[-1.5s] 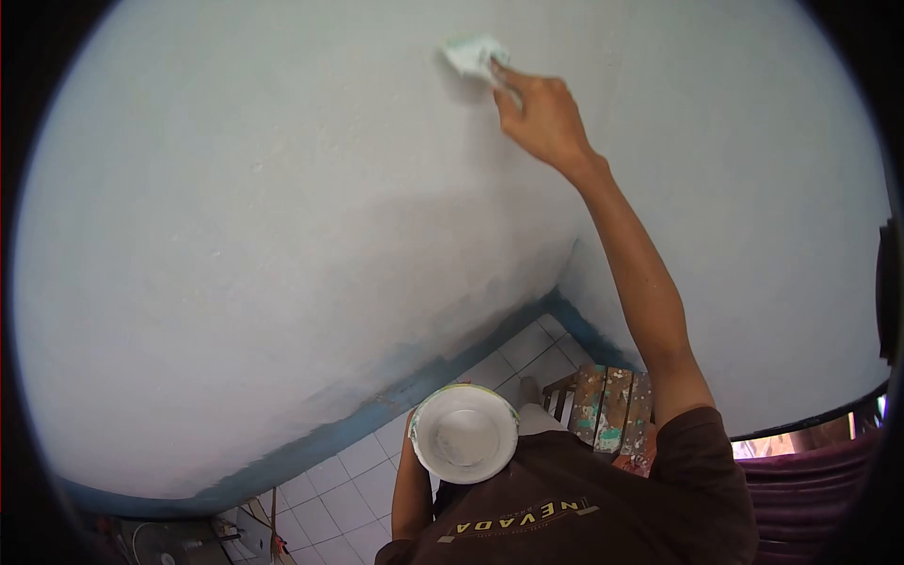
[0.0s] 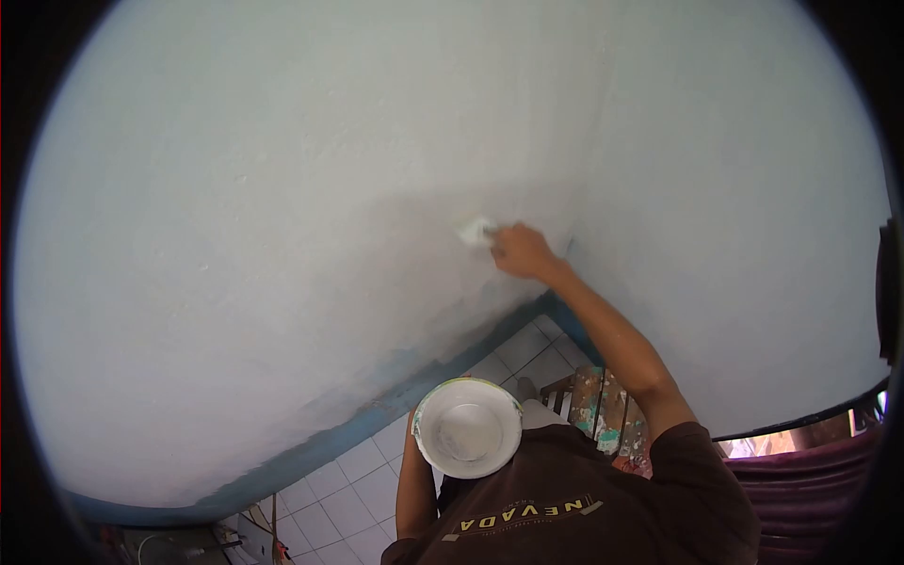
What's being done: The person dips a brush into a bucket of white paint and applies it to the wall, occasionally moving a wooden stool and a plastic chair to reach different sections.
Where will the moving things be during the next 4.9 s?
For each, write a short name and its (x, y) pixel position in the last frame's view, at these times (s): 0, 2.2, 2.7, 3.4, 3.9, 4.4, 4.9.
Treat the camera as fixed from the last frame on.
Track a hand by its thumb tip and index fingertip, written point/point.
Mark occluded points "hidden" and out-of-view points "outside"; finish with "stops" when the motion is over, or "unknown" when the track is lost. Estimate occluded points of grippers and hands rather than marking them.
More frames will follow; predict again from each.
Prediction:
white paintbrush: (484, 234) (490, 215) (508, 162) (489, 253) (483, 280) (487, 198) (498, 311)
right hand: (497, 251)/(486, 233) (494, 238)/(494, 214) (529, 204)/(514, 179) (499, 273)/(489, 253) (492, 303)/(485, 283) (500, 243)/(495, 211) (506, 321)/(498, 307)

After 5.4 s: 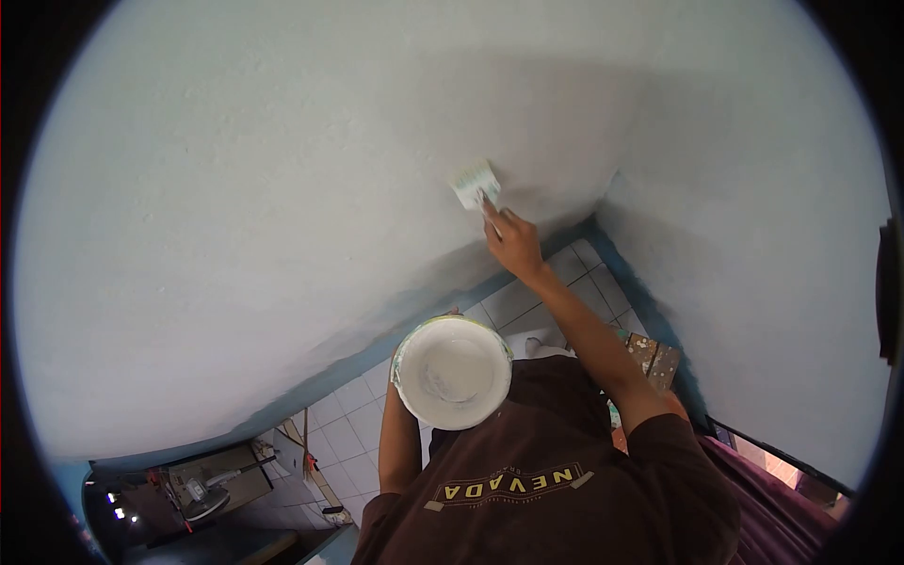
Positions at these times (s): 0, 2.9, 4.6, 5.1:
white paintbrush: (480, 194) (391, 427) (376, 423) (383, 444)
right hand: (491, 225)/(484, 202) (395, 436)/(410, 431) (382, 440)/(388, 430) (391, 456)/(398, 446)

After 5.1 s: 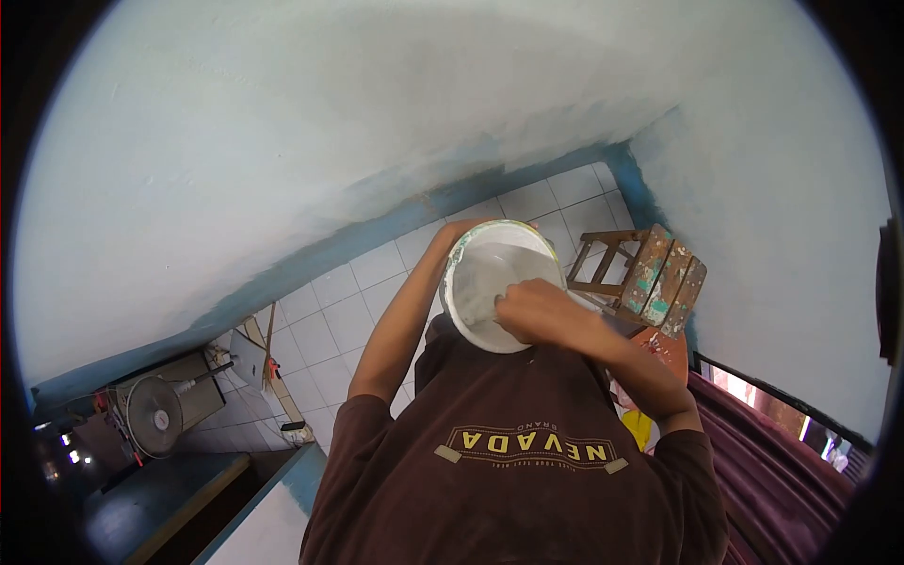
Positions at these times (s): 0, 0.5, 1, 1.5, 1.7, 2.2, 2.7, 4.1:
white paintbrush: (490, 304) (547, 261) (610, 190) (593, 145) (586, 124) (593, 84) (599, 91) (577, 126)
white paint bucket: hidden (504, 281) (488, 271) (515, 242) (542, 244) (561, 227) (559, 218) (574, 206)
right hand: (505, 318)/(511, 305) (570, 264)/(571, 274) (621, 208)/(602, 197) (594, 146)/(593, 162) (585, 127)/(582, 143) (598, 91)/(592, 106) (603, 94)/(600, 117) (578, 125)/(575, 145)

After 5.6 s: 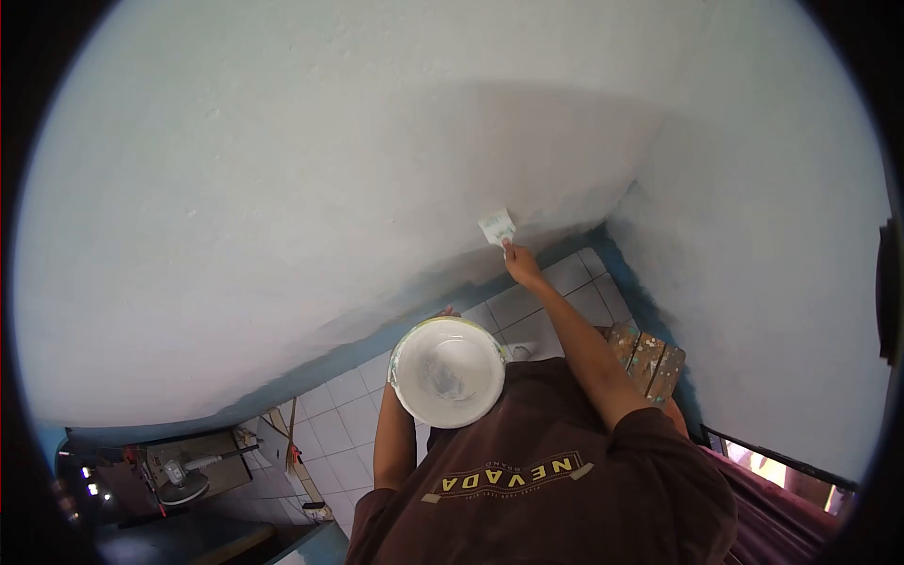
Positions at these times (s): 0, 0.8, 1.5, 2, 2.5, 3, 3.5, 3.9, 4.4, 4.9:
white paintbrush: (501, 233) (505, 237) (497, 226) (470, 150) (506, 229) (495, 225) (489, 186) (509, 252) (474, 184) (504, 249)
white paint bucket: (448, 371) (447, 372) (446, 377) (449, 377) (446, 372) (444, 366) (442, 366) (444, 371) (442, 376) (436, 388)
right hand: (504, 238)/(506, 254) (508, 242)/(511, 255) (500, 234)/(503, 251) (482, 168)/(488, 204) (508, 233)/(510, 255) (498, 233)/(496, 247) (499, 199)/(508, 230) (511, 250)/(511, 268) (483, 201)/(491, 232) (508, 249)/(514, 270)

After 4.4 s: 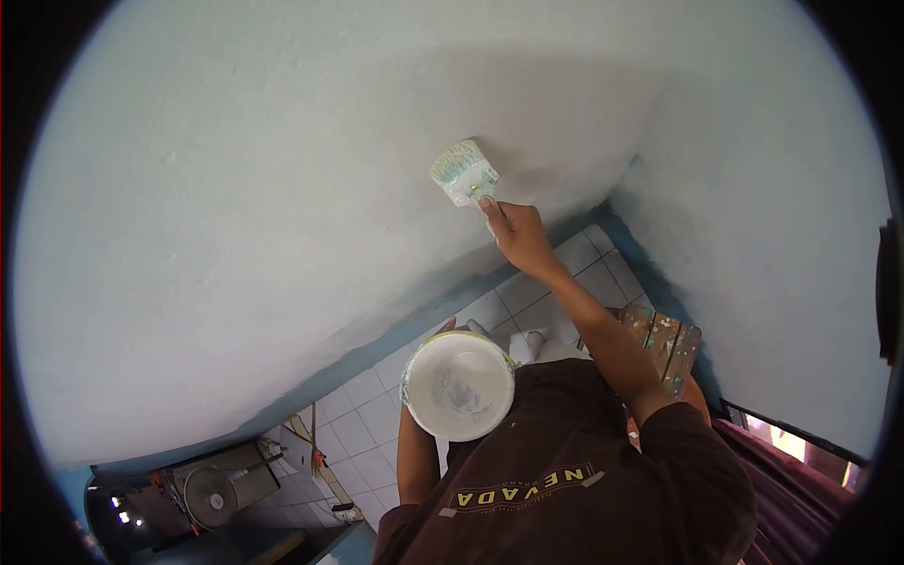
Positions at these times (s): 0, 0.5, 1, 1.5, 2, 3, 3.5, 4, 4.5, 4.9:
white paintbrush: (473, 185) (511, 240) (498, 226) (486, 209) (524, 244) (525, 180) (520, 160) (517, 68) (526, 211) (525, 10)
left hand: (448, 322)/(458, 342) (444, 336)/(450, 355) (444, 337)/(453, 360) (442, 336)/(448, 355) (431, 328)/(442, 342) (430, 347)/(448, 333) (430, 344)/(450, 335) (430, 347)/(450, 338) (427, 348)/(450, 340) (433, 344)/(450, 346)
right hand: (485, 204)/(497, 234) (515, 240)/(522, 261) (499, 231)/(505, 246) (489, 219)/(504, 252) (519, 244)/(524, 259) (530, 183)/(541, 209) (524, 171)/(526, 201) (528, 69)/(547, 122) (528, 202)/(537, 229) (529, 38)/(557, 97)

